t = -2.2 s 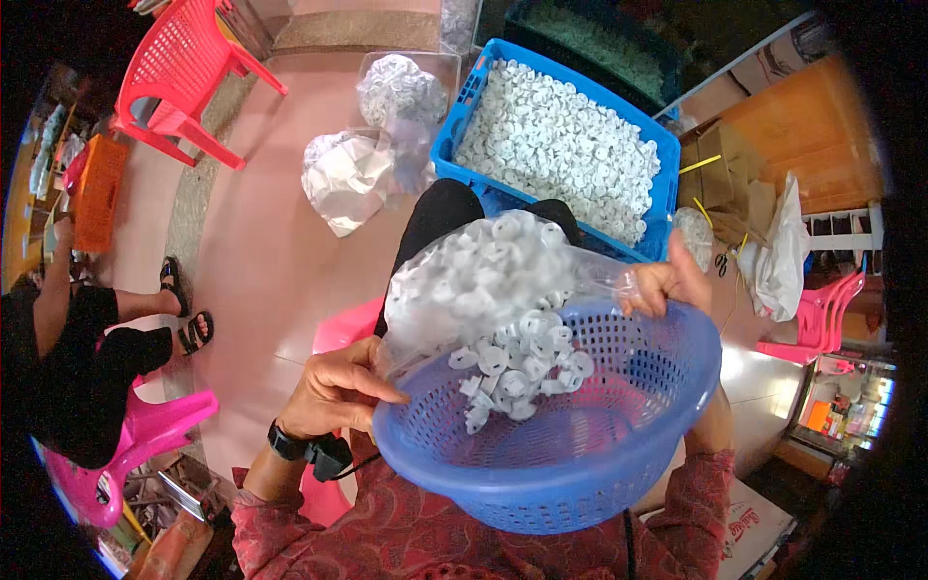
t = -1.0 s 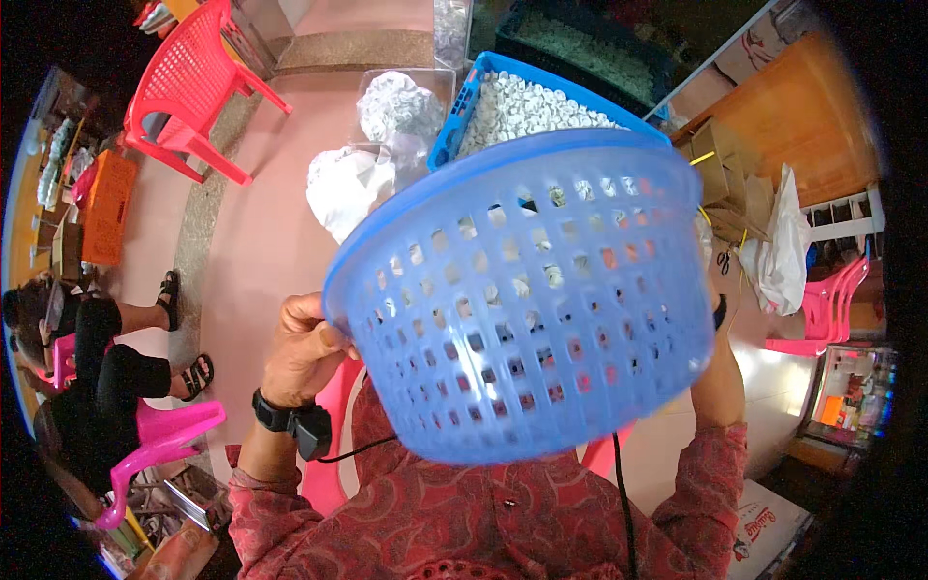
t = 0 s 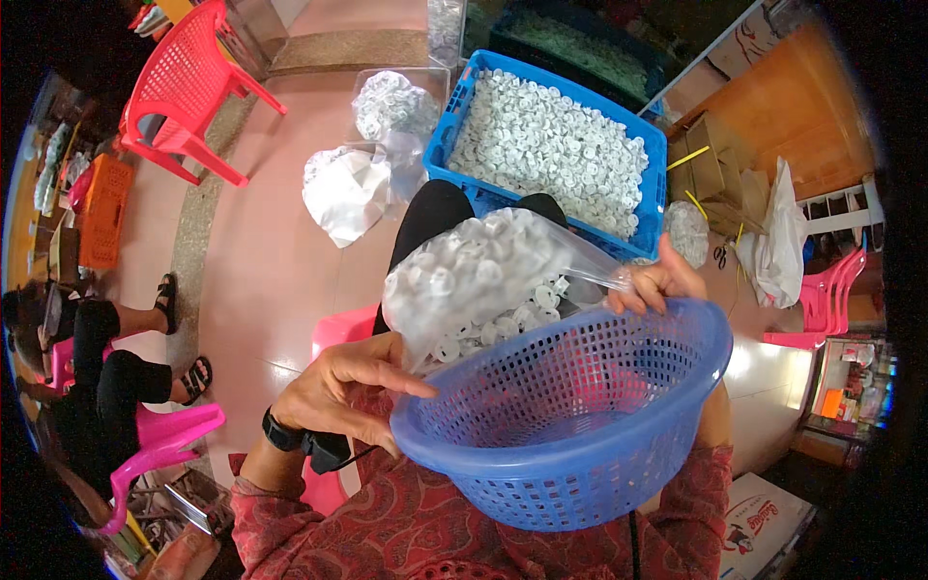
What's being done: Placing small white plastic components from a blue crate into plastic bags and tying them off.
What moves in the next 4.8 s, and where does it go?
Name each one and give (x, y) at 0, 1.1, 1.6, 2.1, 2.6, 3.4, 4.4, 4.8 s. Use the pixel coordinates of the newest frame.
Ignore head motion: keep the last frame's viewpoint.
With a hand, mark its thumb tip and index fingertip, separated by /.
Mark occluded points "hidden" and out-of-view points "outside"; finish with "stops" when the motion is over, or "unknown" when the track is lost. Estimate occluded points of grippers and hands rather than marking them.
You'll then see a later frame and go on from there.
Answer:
blue perforated plastic basket: (566, 413) (587, 413) (604, 408) (698, 221) (653, 160) (590, 166) stops
clear plastic bag of white components: (481, 287) (474, 292) (486, 293) (489, 295) (494, 298) (491, 304) (502, 321) (504, 325)
left hand: (392, 459)/(425, 399) (385, 378)/(398, 362) (382, 374)/(392, 357) (383, 372)/(392, 356) (375, 370)/(383, 359) (372, 364)/(380, 338) (389, 367)/(390, 301) (355, 315)/(358, 254)
right hand: (668, 232)/(667, 306) (697, 244)/(678, 315) (734, 250)/(704, 317) (760, 265)/(732, 272) (696, 178)/(671, 173) (602, 275)/(596, 284) (629, 290)/(619, 297) (655, 301)/(637, 283)

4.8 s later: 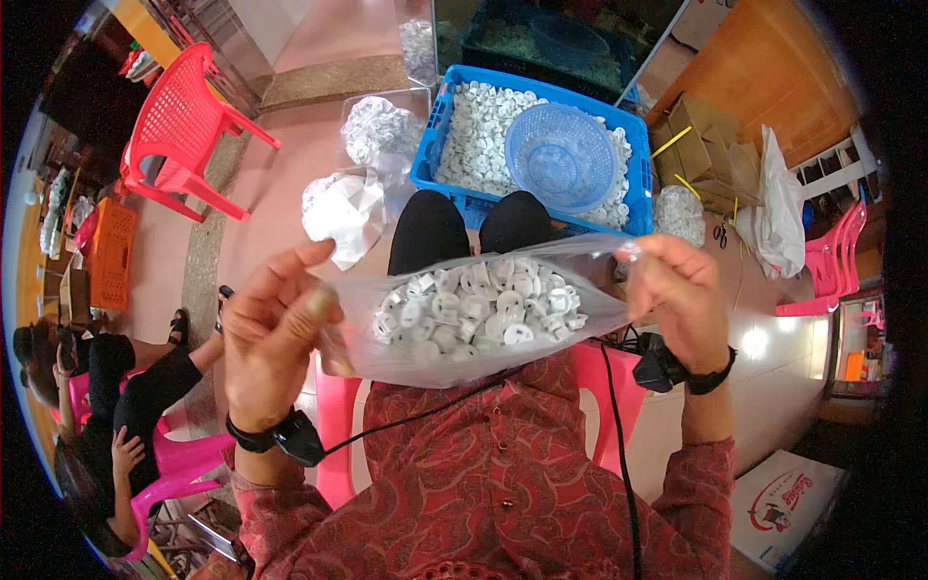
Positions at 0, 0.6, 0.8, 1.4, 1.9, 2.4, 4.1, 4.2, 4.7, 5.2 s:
clear plastic bag of white components: (478, 312) (484, 310) (484, 309) (471, 313) (482, 315) (498, 322) (508, 314) (507, 314) (484, 323) (480, 327)
left hand: (340, 312)/(341, 260) (361, 295)/(361, 245) (375, 295)/(379, 256) (327, 285)/(323, 249) (369, 353)/(367, 321) (394, 376)/(406, 360) (411, 315)/(428, 315) (409, 315)/(426, 316) (411, 315)/(437, 306) (412, 303)/(440, 301)
right hand: (633, 275)/(613, 260) (645, 287)/(630, 265) (621, 325)/(610, 305) (619, 333)/(609, 308) (617, 336)/(605, 304) (645, 330)/(641, 301) (618, 397)/(627, 249) (612, 405)/(619, 246) (553, 324)/(541, 311) (564, 298)/(546, 304)

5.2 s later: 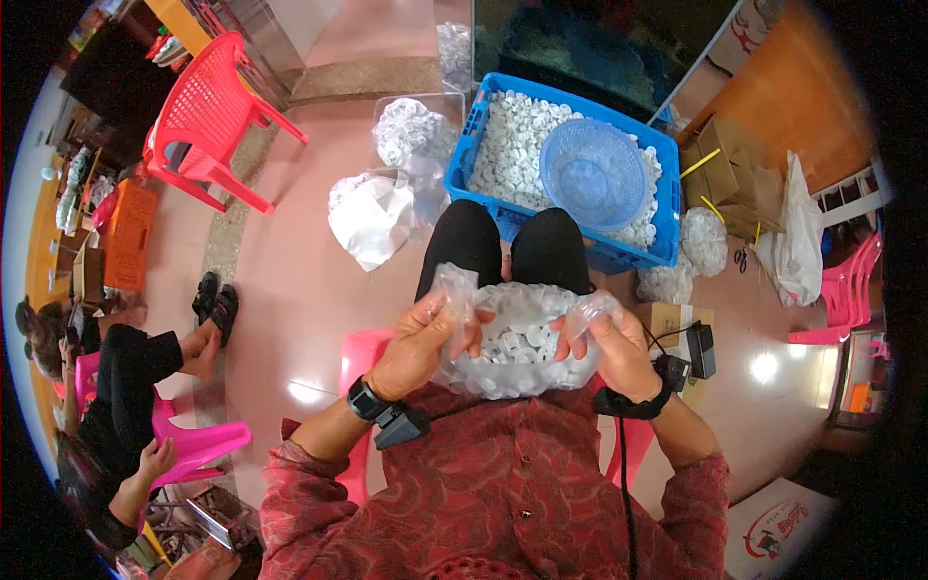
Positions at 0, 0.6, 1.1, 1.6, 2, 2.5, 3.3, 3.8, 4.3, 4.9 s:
left hand: (449, 313)/(477, 312) (516, 358)/(522, 323) (507, 336)/(519, 319) (489, 333)/(494, 331) stops
right hand: (601, 317)/(581, 321) (531, 339)/(539, 332) (533, 345)/(538, 325) (528, 345)/(516, 325) (529, 341)/(514, 335) stops

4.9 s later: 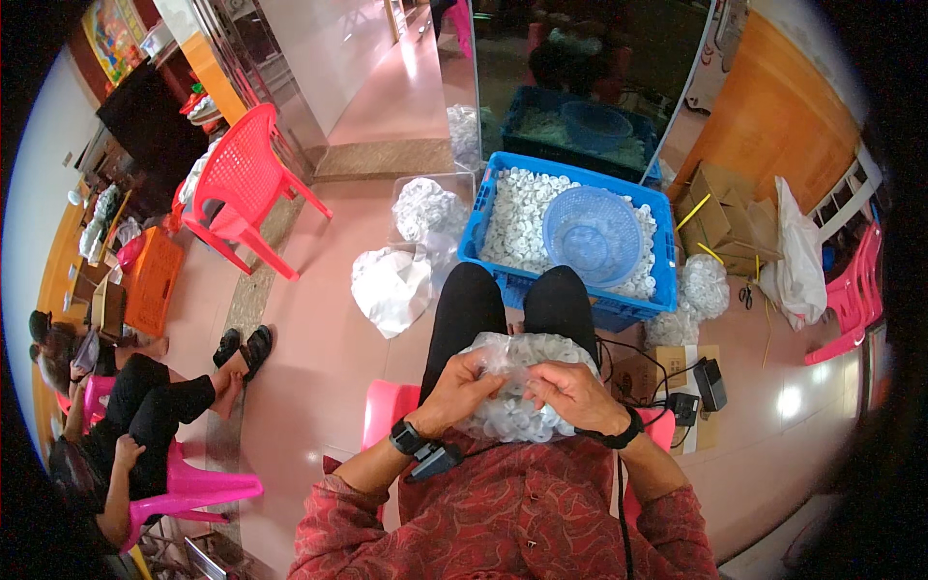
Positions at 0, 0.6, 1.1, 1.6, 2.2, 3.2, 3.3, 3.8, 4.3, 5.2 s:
left hand: (502, 378)/(507, 376) (502, 378)/(507, 377) (498, 377)/(505, 373) (488, 370)/(495, 364) (490, 367)/(499, 360) (525, 378)/(533, 358) (526, 387)/(538, 359) (514, 409)/(544, 373) (558, 406)/(574, 387) (511, 413)/(516, 385)
right hand: (533, 382)/(525, 379) (533, 385)/(526, 382) (530, 386)/(524, 382) (527, 388)/(521, 381) (533, 371)/(530, 378) (507, 414)/(512, 384) (502, 424)/(508, 384) (500, 430)/(511, 361) (505, 430)/(505, 388) (529, 372)/(506, 374)

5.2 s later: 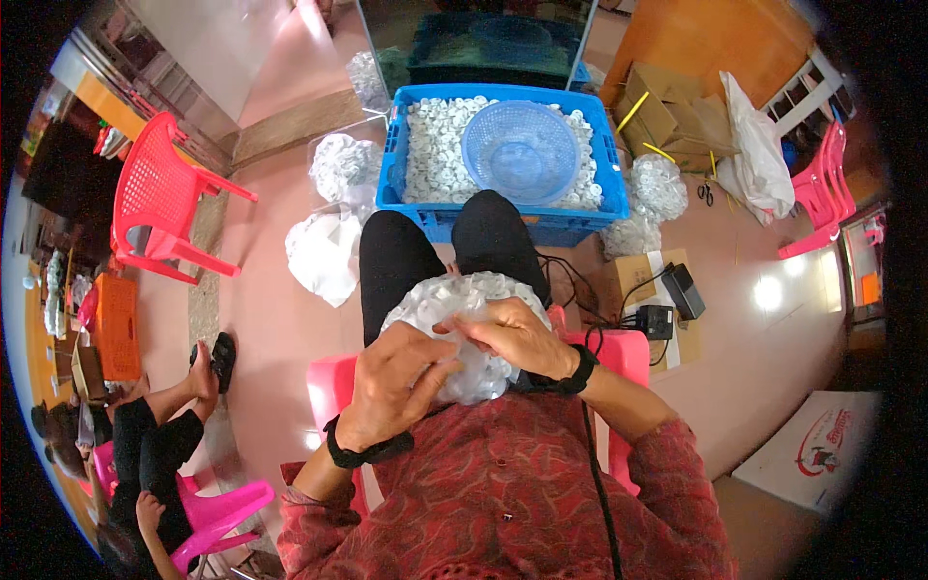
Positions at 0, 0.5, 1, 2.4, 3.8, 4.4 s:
clear plastic bag of white components: (467, 336) (467, 335) (462, 337) (451, 337) (461, 338) (446, 342)
left hand: (451, 373)/(445, 342) (450, 352)/(458, 302) (443, 349)/(453, 327) (411, 311)/(413, 304) (438, 297)/(448, 292) (459, 326)/(464, 323)
right hand: (460, 323)/(438, 328) (467, 329)/(457, 339) (472, 352)/(467, 348) (500, 373)/(497, 373) (494, 346)/(502, 354) (458, 307)/(453, 281)

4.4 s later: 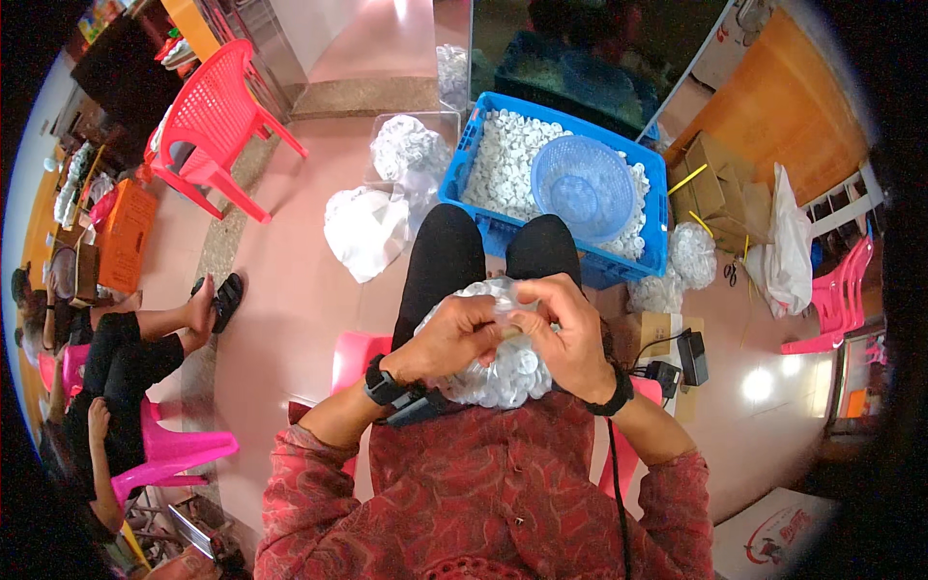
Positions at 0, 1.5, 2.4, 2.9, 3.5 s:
left hand: (510, 333)/(513, 332) (520, 335)/(541, 313) (491, 362)/(491, 353) (497, 347)/(511, 331) (498, 347)/(505, 337)
right hand: (521, 315)/(523, 289) (511, 361)/(500, 352) (511, 348)/(499, 346) (515, 352)/(504, 346) (520, 353)/(511, 345)

